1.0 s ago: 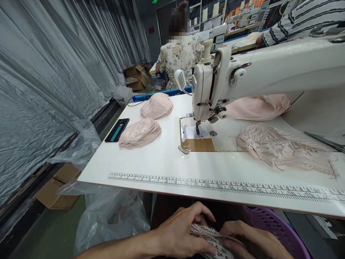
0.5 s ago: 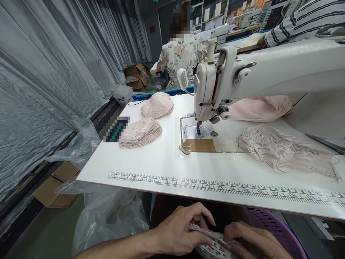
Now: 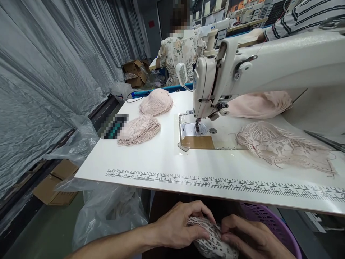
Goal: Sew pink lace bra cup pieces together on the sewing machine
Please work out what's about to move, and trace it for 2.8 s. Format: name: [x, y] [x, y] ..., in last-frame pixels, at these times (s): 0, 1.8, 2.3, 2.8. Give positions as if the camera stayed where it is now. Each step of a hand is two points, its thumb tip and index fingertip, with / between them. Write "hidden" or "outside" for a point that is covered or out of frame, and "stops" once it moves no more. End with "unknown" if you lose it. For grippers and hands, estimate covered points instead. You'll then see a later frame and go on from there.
pink lace bra cup: [211, 240] [208, 235] [209, 225] [209, 231]
left hand: [211, 237]/[215, 224] [190, 222]/[210, 222] [210, 230]/[205, 230] [207, 234]/[206, 214]

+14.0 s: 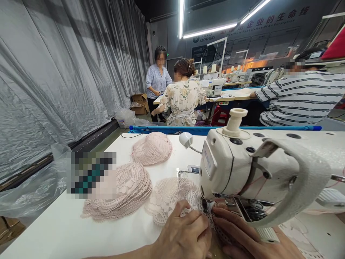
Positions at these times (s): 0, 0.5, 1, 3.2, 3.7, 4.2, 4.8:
left hand: [217, 240]/[205, 233] [221, 242]/[208, 233] [216, 239]/[205, 234] outside/[206, 232] [222, 256]/[205, 234] [220, 243]/[204, 236] [214, 231]/[209, 233]

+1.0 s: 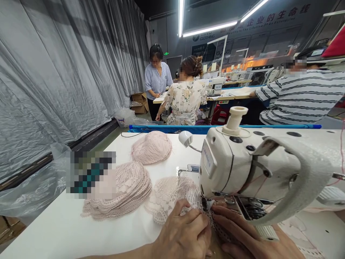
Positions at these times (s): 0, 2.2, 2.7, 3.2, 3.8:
left hand: [216, 237]/[205, 232] [225, 258]/[205, 230] [221, 254]/[205, 232] [219, 241]/[204, 234] [214, 229]/[209, 231]

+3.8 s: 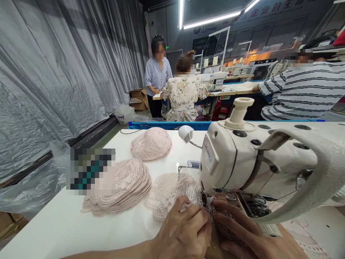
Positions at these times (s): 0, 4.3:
pink lace bra cup: [181, 199] [214, 229]
left hand: [214, 225]/[209, 227] [199, 216]/[197, 219]
right hand: [225, 236]/[214, 216] [237, 227]/[212, 208]

